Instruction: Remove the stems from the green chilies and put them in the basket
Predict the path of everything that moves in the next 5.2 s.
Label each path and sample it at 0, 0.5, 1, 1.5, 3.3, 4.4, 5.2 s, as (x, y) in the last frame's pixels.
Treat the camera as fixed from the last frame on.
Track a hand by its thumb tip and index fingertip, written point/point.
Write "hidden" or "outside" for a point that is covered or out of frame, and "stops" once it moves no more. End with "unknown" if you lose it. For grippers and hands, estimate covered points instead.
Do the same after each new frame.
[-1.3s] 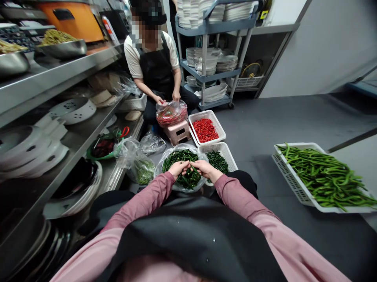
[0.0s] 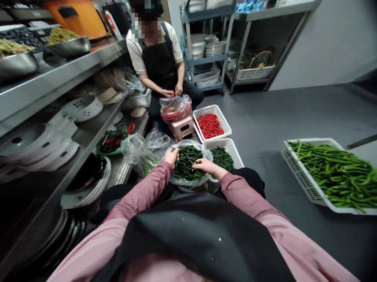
green chili: (178, 152) (192, 165) (193, 162) hidden hidden hidden hidden
left hand: (182, 148)/(181, 151) (194, 161)/(189, 163) (193, 156)/(190, 163) (186, 153)/(191, 159) (199, 156)/(198, 156) (192, 166)/(193, 171) (193, 178)/(191, 176)
right hand: (192, 168)/(196, 168) (191, 165)/(196, 168) (190, 162)/(192, 166) (187, 168)/(192, 168) (192, 165)/(196, 165) (199, 156)/(202, 156) (196, 164)/(199, 163)

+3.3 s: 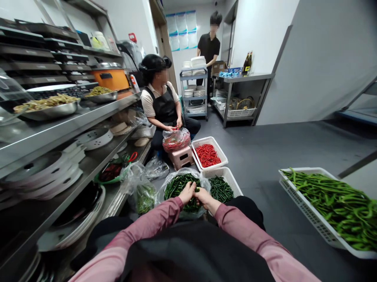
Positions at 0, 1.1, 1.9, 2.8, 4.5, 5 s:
left hand: (196, 184)/(194, 184) (189, 194)/(189, 200) (189, 210)/(188, 207) (196, 193)/(196, 201) (190, 202)/(188, 207) (188, 203)/(188, 206)
right hand: (189, 193)/(193, 193) (196, 183)/(198, 183) (193, 192)/(196, 191) (194, 184)/(196, 188) (191, 189)/(195, 192) (198, 180)/(199, 183)

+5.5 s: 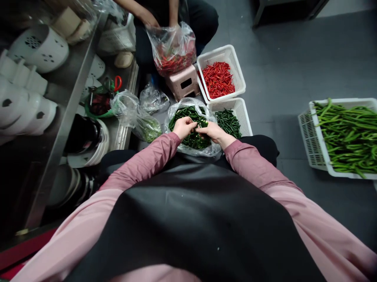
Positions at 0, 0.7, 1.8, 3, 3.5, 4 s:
handful of green chilies: (203, 128) (214, 127) (201, 134) (210, 130) (215, 131) (210, 138)
left hand: (195, 122)/(193, 127) (201, 141)/(201, 136) (196, 127)/(193, 132) (192, 138)/(191, 136) (203, 136)/(199, 139) (201, 139)/(197, 139)
right hand: (195, 131)/(199, 128) (208, 124)/(209, 122) (201, 141)/(199, 136) (204, 133)/(205, 131) (208, 129)/(209, 127) (204, 137)/(204, 136)

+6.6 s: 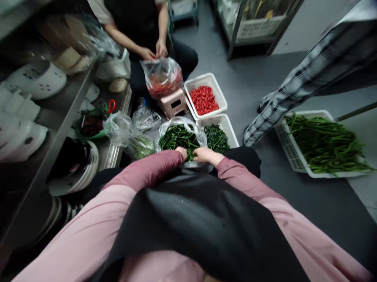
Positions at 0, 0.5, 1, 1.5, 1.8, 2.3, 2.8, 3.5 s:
handful of green chilies: (196, 155) (195, 150) (190, 146) (195, 143) (194, 144) (193, 145) (196, 141) (190, 149)
left hand: (191, 159)/(190, 160) (189, 152)/(188, 153) (188, 136)/(186, 139) (184, 144)/(184, 145) (191, 147)/(186, 150) (191, 150)/(188, 152) (192, 147)/(189, 152) (190, 154)/(190, 151)
right hand: (194, 161)/(193, 158) (193, 153)/(193, 152) (185, 149)/(186, 147) (188, 142)/(191, 142) (188, 144)/(191, 143) (189, 143)/(191, 143) (192, 138)/(193, 140) (184, 149)/(189, 148)

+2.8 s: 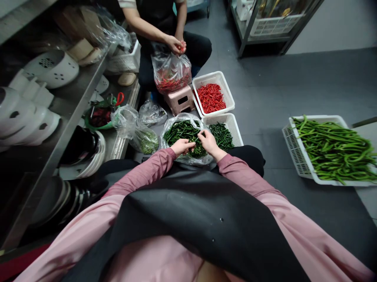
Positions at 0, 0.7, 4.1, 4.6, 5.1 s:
handful of green chilies: (202, 137) (195, 144) (198, 139) stops
left hand: (197, 143)/(193, 147) (194, 150)/(195, 146) unknown
right hand: (198, 134)/(199, 136) (189, 144)/(194, 144) (194, 139)/(196, 142) (194, 139)/(196, 142) unknown

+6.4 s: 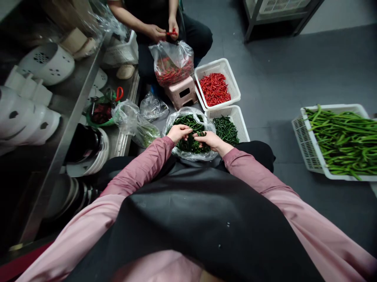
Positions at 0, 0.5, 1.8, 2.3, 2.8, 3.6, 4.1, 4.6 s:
handful of green chilies: (200, 138) (199, 138) (203, 143) (205, 144) (204, 139) (211, 132) (211, 133) (202, 140)
green chili: (192, 133) (193, 145) hidden hidden hidden hidden hidden hidden
left hand: (194, 129)/(191, 131) (197, 130)/(194, 132) (194, 140)/(193, 141) (194, 147)/(195, 146) (192, 135)/(192, 142) (199, 148)/(203, 144) (199, 145)/(200, 144) (195, 130)/(194, 133)
right hand: (194, 138)/(195, 136) (194, 142)/(196, 141) (199, 145)/(203, 147) (198, 140)/(199, 141) (196, 141)/(198, 141) (202, 133)/(207, 131) (204, 133)/(208, 130) (195, 140)/(198, 139)

